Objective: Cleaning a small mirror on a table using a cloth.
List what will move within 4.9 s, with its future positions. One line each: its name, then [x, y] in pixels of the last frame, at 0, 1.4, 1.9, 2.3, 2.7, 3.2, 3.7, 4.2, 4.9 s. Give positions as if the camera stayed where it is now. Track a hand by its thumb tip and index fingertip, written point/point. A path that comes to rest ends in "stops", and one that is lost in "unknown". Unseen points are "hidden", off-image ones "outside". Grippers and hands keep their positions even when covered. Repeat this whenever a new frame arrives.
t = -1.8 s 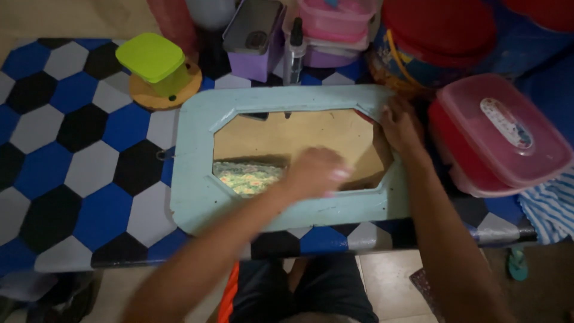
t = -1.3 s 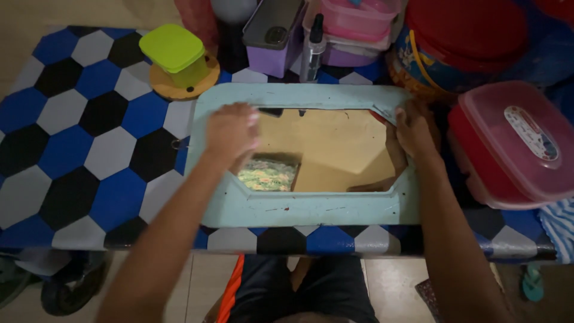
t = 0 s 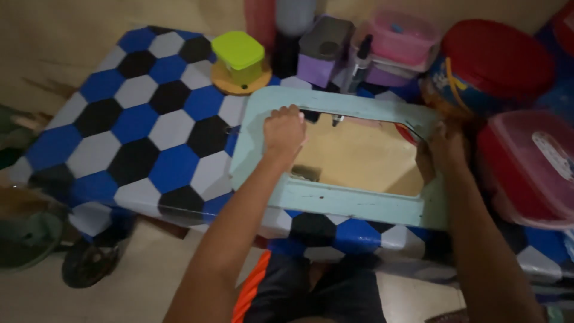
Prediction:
pink and white striped cloth: [300, 124] [305, 117] [306, 116] [314, 121] [343, 175] [317, 187] [406, 129] [312, 147] [408, 137]
left hand: [301, 119]/[293, 119] [306, 115]/[297, 111] [306, 110]/[298, 110] [311, 119]/[304, 119] [358, 142]/[352, 138] [293, 97]/[288, 91] [294, 100]/[291, 91] [282, 98]/[285, 93] [285, 100]/[286, 96]
right hand: [438, 125]/[434, 130] [442, 121]/[442, 124] [435, 126]/[433, 126] [436, 130]/[436, 124] [371, 129]/[370, 120] [303, 167]/[313, 156] [409, 113]/[423, 113] [282, 129]/[290, 114] [407, 122]/[426, 123]

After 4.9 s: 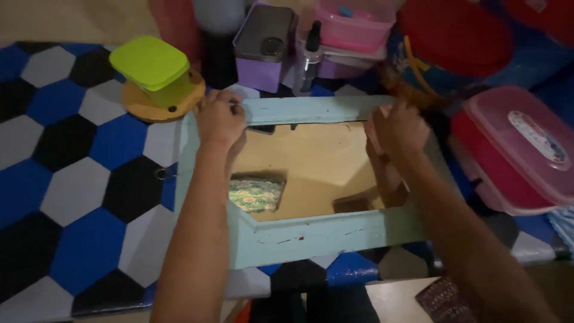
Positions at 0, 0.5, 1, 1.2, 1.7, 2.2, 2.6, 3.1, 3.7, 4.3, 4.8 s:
pink and white striped cloth: [380, 126] [240, 140] [392, 136] [378, 135] [229, 166] [380, 134] [345, 138] [281, 140] [283, 140] [310, 116] [298, 113]
left hand: [237, 108]/[237, 102] [236, 105]/[236, 100] [236, 100]/[237, 98] [238, 102]/[239, 98] [232, 97]/[235, 98] [234, 108]/[240, 101] [236, 109]/[241, 103] [237, 108]/[241, 101] [242, 101]/[245, 94] [292, 108]/[281, 103] [269, 101]/[268, 96]
right hand: [377, 109]/[396, 107] [244, 133]/[250, 122] [381, 133]/[391, 131] [380, 126]/[393, 120] [228, 159]/[236, 154] [370, 125]/[383, 120] [348, 109]/[363, 104] [272, 123]/[286, 114] [279, 115]/[286, 113] [321, 86]/[305, 96] [309, 99]/[293, 96]

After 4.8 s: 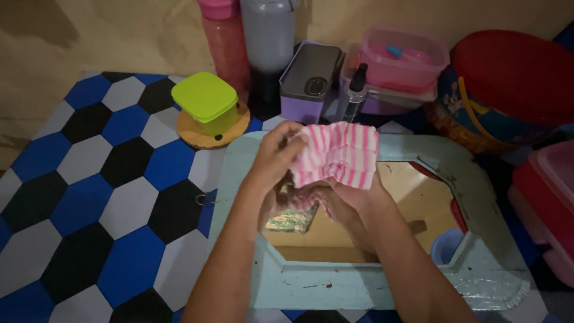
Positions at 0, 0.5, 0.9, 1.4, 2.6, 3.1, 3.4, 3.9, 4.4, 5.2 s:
pink and white striped cloth: [335, 155] [328, 150] [330, 147] [327, 145] [308, 151] [318, 154] [316, 155] [318, 146] [334, 150] [297, 194]
left hand: [308, 143]/[307, 138] [290, 125]/[290, 118] [298, 133]/[282, 122] [288, 134]/[278, 118] [281, 122]/[288, 123] [295, 137]/[290, 108] [296, 149]/[296, 124] [299, 132]/[291, 123] [276, 125]/[273, 118] [269, 139]/[269, 132]
right hand: [349, 142]/[332, 138] [366, 135]/[335, 132] [372, 124]/[326, 126] [355, 137]/[337, 131] [333, 148]/[324, 129] [342, 147]/[345, 122] [338, 152]/[342, 129] [353, 132]/[354, 129] [355, 137]/[364, 126] [284, 182]/[293, 148]

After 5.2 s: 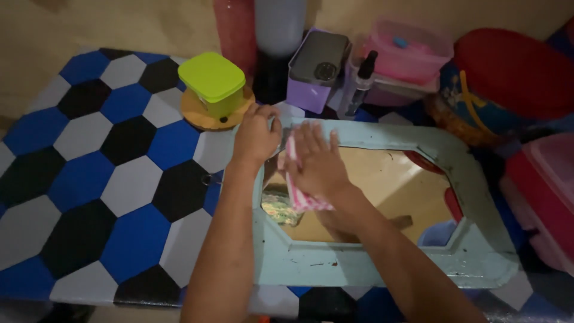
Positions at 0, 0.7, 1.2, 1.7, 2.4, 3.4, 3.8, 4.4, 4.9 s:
pink and white striped cloth: [301, 175] [418, 151] [297, 164] [272, 219] [425, 170] [348, 213] [423, 159] [271, 214] [431, 198]
left hand: [276, 119]/[275, 112] [279, 125]/[252, 107] [269, 114]/[247, 103] [257, 103]/[244, 98] [288, 137]/[267, 112] [282, 126]/[263, 116] [291, 135]/[267, 112] [273, 121]/[267, 121] [281, 126]/[265, 115]
right hand: [289, 163]/[299, 129] [408, 147]/[412, 130] [290, 153]/[310, 113] [259, 203]/[262, 162] [410, 174]/[426, 149] [339, 222]/[330, 189] [412, 164]/[413, 144] [264, 223]/[261, 185] [413, 216]/[409, 202]

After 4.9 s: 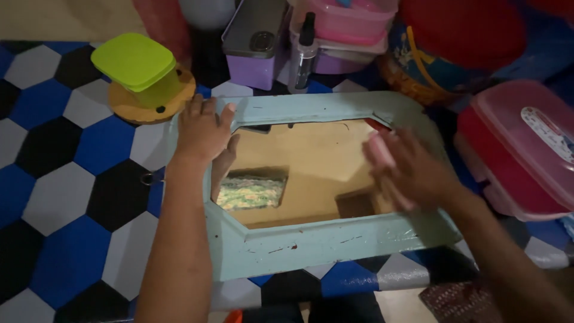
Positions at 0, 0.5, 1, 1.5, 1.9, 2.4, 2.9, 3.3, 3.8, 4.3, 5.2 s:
pink and white striped cloth: [387, 163] [274, 162] [259, 206] [376, 139] [283, 142] [260, 158] [368, 125] [274, 175] [343, 166] [291, 153] [215, 151]
left hand: [230, 108]/[213, 98] [230, 108]/[210, 98] [230, 104]/[214, 97] [234, 107]/[213, 96] [235, 109]/[213, 97] [231, 109]/[215, 100] [237, 122]/[212, 97] [237, 118]/[212, 96] [253, 138]/[249, 122] [256, 146]/[251, 136] [269, 165]/[248, 136]
right hand: [373, 184]/[367, 171] [264, 175]/[252, 151] [249, 215]/[242, 177] [371, 126]/[381, 103] [276, 146]/[275, 113] [251, 157]/[244, 125] [358, 133]/[358, 99] [267, 173]/[267, 140] [336, 173]/[334, 148] [289, 160]/[291, 150] [217, 168]/[204, 145]

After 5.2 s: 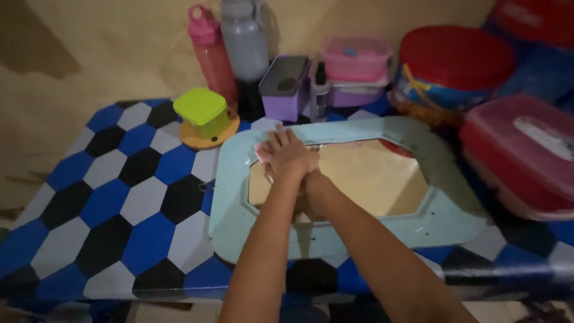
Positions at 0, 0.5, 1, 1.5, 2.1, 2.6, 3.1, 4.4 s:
pink and white striped cloth: [267, 151] [254, 137] [255, 184] [233, 145] [255, 189] [280, 145] [270, 153] [398, 163]
left hand: [312, 165]/[295, 141] [292, 135]/[267, 112] [307, 185]/[283, 160] [281, 143]/[258, 122] [315, 187]/[291, 164] [322, 167]/[300, 150] [311, 164]/[290, 152] [273, 142]/[275, 135]
right hand: [268, 165]/[259, 146] [256, 149]/[252, 128] [260, 204]/[248, 175] [230, 158]/[230, 146] [267, 208]/[253, 178] [289, 158]/[281, 136] [309, 150]/[301, 128] [396, 160]/[392, 137]

